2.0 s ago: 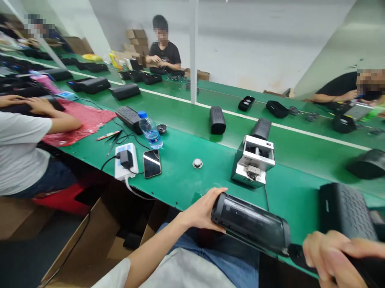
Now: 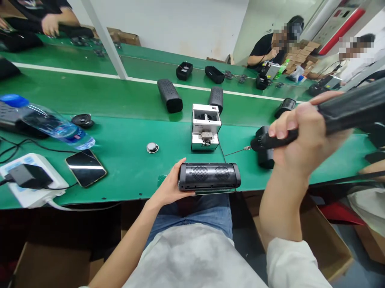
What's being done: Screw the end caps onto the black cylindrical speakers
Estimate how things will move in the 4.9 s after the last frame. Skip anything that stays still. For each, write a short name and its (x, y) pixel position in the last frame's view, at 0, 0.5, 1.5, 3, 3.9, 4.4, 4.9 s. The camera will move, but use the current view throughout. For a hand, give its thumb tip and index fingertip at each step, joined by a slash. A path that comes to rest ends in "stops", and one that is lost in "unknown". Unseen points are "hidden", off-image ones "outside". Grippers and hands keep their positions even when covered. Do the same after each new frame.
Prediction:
black electric screwdriver: (322, 120) (237, 85) (235, 84) (342, 180) hidden hidden hidden
black cylindrical speaker: (209, 177) (209, 178) (209, 177) (208, 176) (211, 180) (210, 179) (145, 113)
left hand: (194, 192)/(185, 159) (193, 192)/(186, 159) (194, 192)/(186, 159) (194, 190)/(185, 158) (195, 200)/(185, 162) (194, 199)/(185, 163) (130, 120)/(130, 123)
right hand: (292, 101)/(305, 104) (216, 84)/(222, 89) (211, 84)/(218, 91) (309, 158)/(336, 158) unknown

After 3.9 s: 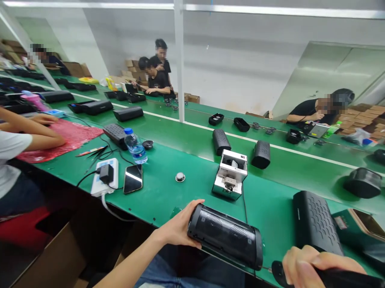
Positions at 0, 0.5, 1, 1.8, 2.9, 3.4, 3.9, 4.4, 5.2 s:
black electric screwdriver: hidden hidden hidden (277, 252) hidden hidden (274, 243) outside (283, 152)
black cylindrical speaker: (225, 236) (226, 244) (191, 149) (204, 138) stops
black cylindrical speaker: (221, 142) (221, 142) (221, 142) (221, 142) (221, 142) (236, 141) (231, 97) (224, 211) (220, 231)
left hand: (200, 254)/(203, 201) (199, 253)/(203, 202) (175, 152)/(174, 153) (201, 150)/(195, 141) (227, 141)/(225, 141) (242, 135)/(240, 134) (234, 95)/(227, 94) (217, 224)/(232, 198) (198, 241)/(206, 199)

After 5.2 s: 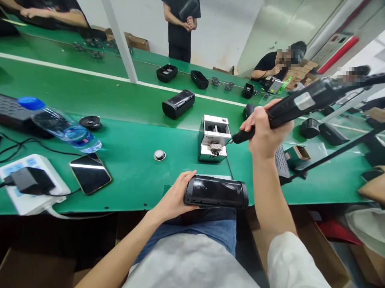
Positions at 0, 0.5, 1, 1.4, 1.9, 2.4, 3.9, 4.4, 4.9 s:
black electric screwdriver: (288, 110) (265, 102) (254, 117) (229, 116) (214, 137) (238, 123) (259, 125) (241, 150) (241, 153)
left hand: (196, 205)/(197, 171) (198, 205)/(193, 168) (200, 206)/(195, 168) (201, 208)/(195, 169) (201, 210)/(197, 173) (200, 205)/(195, 170) (199, 206)/(196, 169) (205, 216)/(197, 174) (204, 217)/(197, 173)
right hand: (256, 104)/(262, 109) (238, 102)/(246, 106) (227, 106)/(241, 107) (198, 124)/(205, 121) (188, 140)/(197, 143) (203, 128)/(212, 119) (235, 121)/(249, 118) (220, 148)/(234, 142) (219, 148)/(233, 146)

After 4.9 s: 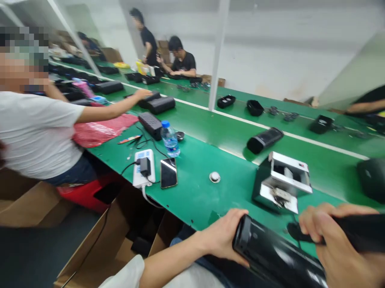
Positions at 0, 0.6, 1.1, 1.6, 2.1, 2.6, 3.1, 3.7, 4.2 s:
black electric screwdriver: (349, 232) outside outside outside outside outside outside outside outside
black cylindrical speaker: (280, 258) (273, 251) (274, 251) (274, 252) (274, 251) (264, 247) (264, 247) (270, 251) (270, 251)
left hand: (246, 276)/(248, 211) (242, 255)/(248, 208) (243, 255)/(248, 207) (242, 253)/(248, 207) (243, 252)/(248, 208) (237, 244)/(242, 209) (235, 241)/(241, 206) (241, 251)/(247, 208) (242, 250)/(247, 208)
right hand: (303, 205)/(327, 210) (349, 154)/(366, 164) (360, 153)/(373, 167) (357, 154)/(364, 164) outside (346, 213)/(356, 224) (348, 215)/(354, 226) (348, 156)/(365, 163) (343, 163)/(361, 168)

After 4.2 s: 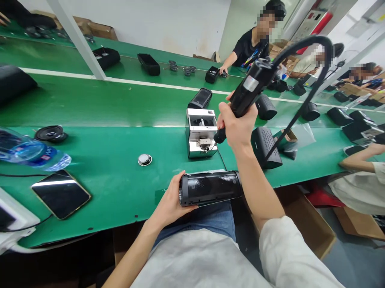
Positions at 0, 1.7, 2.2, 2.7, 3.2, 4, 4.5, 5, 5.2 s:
black electric screwdriver: (245, 94) (270, 147) (271, 92) (247, 93) (242, 90) (245, 87) (266, 133) outside (219, 266)
black cylindrical speaker: (211, 188) (219, 189) (213, 187) (210, 189) (211, 188) (212, 187) (212, 189) stops
left hand: (194, 202)/(186, 171) (199, 214)/(187, 173) (195, 205)/(186, 170) (193, 202)/(185, 171) (194, 202)/(186, 171) (195, 204)/(186, 169) (199, 208)/(185, 169) (201, 210)/(184, 169) (201, 210)/(184, 170)
right hand: (221, 99)/(231, 100) (250, 137)/(261, 136) (235, 93)/(246, 96) (220, 92)/(229, 98) (215, 97)/(225, 98) (218, 89)/(226, 94) (236, 122)/(248, 119) (181, 242)/(210, 252) (173, 233)/(187, 231)

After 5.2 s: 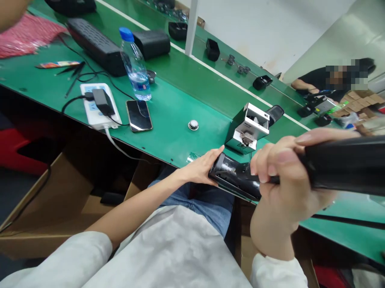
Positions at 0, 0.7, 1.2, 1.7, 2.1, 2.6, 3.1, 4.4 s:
black electric screwdriver: (328, 166) (290, 162) outside (341, 100) (348, 106) (347, 97) (364, 178) (319, 173)
black cylindrical speaker: (238, 177) (230, 176) (240, 177) (239, 176) (239, 176) (239, 176) (240, 175) (235, 177)
left hand: (218, 189)/(225, 147) (218, 188)/(226, 151) (213, 182)/(225, 148) (214, 181)/(225, 148) (215, 181)/(225, 147) (215, 181)/(225, 147) (217, 182)/(226, 147) (215, 189)/(225, 150)
right hand: (272, 149)/(298, 144) (241, 149)/(255, 151) (366, 95)/(383, 103) (314, 94)/(314, 100) (330, 96)/(323, 103) (323, 82)/(319, 100) (368, 145)/outside (276, 162)/(286, 162)

